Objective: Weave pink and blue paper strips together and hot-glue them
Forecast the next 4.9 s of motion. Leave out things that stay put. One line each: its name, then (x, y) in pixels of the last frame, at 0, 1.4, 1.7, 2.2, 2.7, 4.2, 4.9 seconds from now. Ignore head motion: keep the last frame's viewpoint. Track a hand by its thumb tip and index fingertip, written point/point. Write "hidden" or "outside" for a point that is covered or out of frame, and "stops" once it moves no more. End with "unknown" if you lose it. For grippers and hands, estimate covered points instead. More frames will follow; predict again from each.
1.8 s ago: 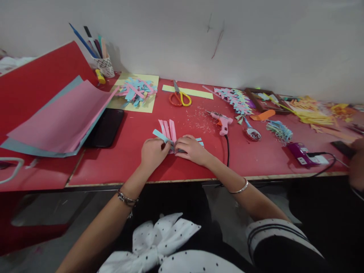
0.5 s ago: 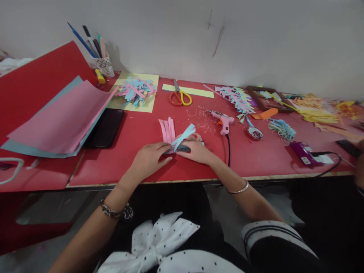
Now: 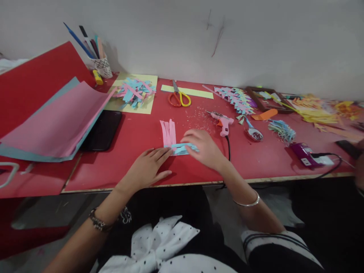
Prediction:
left hand: (172, 171)/(173, 153) (177, 178)/(172, 157) (179, 180)/(175, 157) (180, 179)/(175, 156) (180, 179)/(175, 157) (171, 169)/(171, 148) (176, 175)/(176, 151)
right hand: (187, 146)/(181, 145) (185, 152)/(186, 157) (191, 152)/(193, 157) (180, 151)/(177, 144) (181, 146)/(172, 141) (176, 129)/(174, 122) (183, 156)/(180, 150)

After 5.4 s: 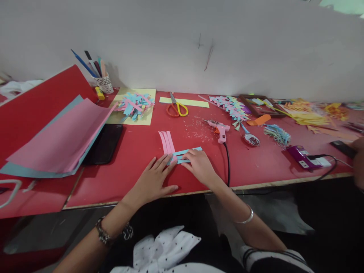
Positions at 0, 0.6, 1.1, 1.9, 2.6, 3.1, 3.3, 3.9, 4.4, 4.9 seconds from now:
left hand: (178, 187)/(176, 161) (178, 186)/(176, 162) (170, 167)/(173, 155) (167, 165)/(173, 158) (166, 165)/(173, 159) (166, 167)/(171, 164) (166, 167)/(171, 164) (165, 168)/(171, 166) (166, 168)/(170, 167) (167, 170)/(173, 165)
right hand: (182, 163)/(182, 161) (176, 164)/(180, 160) (179, 159)/(181, 164) (181, 160)/(180, 161) (177, 164)/(176, 162) (174, 165)/(176, 162) (174, 166)/(174, 161) (174, 165)/(173, 166) (173, 163)/(171, 161) (174, 160)/(169, 156)

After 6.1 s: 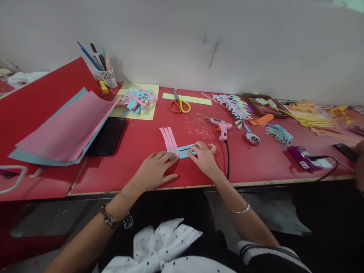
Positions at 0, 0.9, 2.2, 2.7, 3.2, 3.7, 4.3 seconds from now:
left hand: (177, 175)/(177, 159) (175, 172)/(177, 160) (168, 164)/(169, 150) (182, 174)/(180, 154) (182, 174)/(180, 153) (182, 175)/(180, 153) (180, 177)/(179, 154)
right hand: (190, 150)/(189, 155) (181, 155)/(175, 150) (176, 159)/(175, 147) (188, 150)/(183, 147) (183, 150)/(181, 150) (183, 148)/(178, 147) (179, 149)/(183, 153)

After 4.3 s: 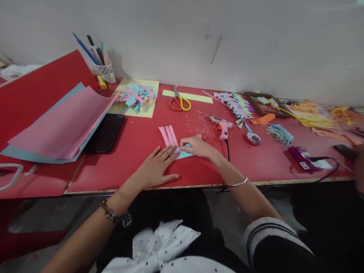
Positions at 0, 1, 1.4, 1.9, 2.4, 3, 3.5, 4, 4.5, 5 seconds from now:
left hand: (179, 177)/(178, 152) (169, 174)/(171, 150) (170, 181)/(172, 157) (169, 182)/(174, 159) unknown
right hand: (179, 148)/(182, 151) (181, 148)/(185, 149) (178, 152)/(177, 146) (176, 160)/(174, 152) (180, 158)/(177, 152) (178, 158)/(174, 152) (178, 159)/(174, 148) (179, 159)/(174, 149) (179, 158)/(174, 150) (182, 158)/(179, 150)

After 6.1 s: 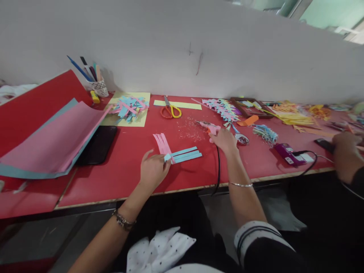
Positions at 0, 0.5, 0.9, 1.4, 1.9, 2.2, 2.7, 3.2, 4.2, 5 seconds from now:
pink hot glue gun: (213, 129) (219, 123) (196, 149) (195, 152) (195, 151) (198, 151) (203, 151) (203, 151) (215, 148) (224, 145)
right hand: (209, 134)/(213, 135) (220, 131)/(216, 131) (196, 160)/(202, 150) (198, 162)/(200, 152) (201, 161)/(201, 152) (205, 160)/(204, 152) (206, 161)/(209, 151) (207, 161)/(209, 151) (220, 159)/(221, 150) (230, 156)/(230, 147)

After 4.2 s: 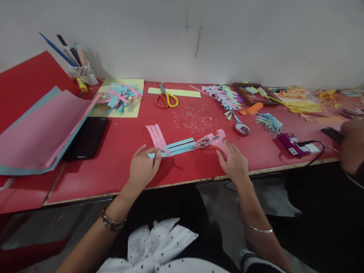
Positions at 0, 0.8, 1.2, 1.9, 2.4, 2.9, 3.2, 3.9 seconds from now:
pink hot glue gun: (214, 140) (224, 136) (216, 120) (213, 124) stops
left hand: (158, 152)/(162, 155) (159, 151)/(162, 154) (159, 152)/(163, 154) (164, 159)/(164, 159) stops
right hand: (219, 151)/(220, 141) (229, 148)/(231, 138) (217, 130)/(220, 123) (187, 141)/(185, 143) (194, 145)/(190, 146) (194, 146)/(190, 145) (195, 145)/(191, 145) (183, 158)/(183, 152)

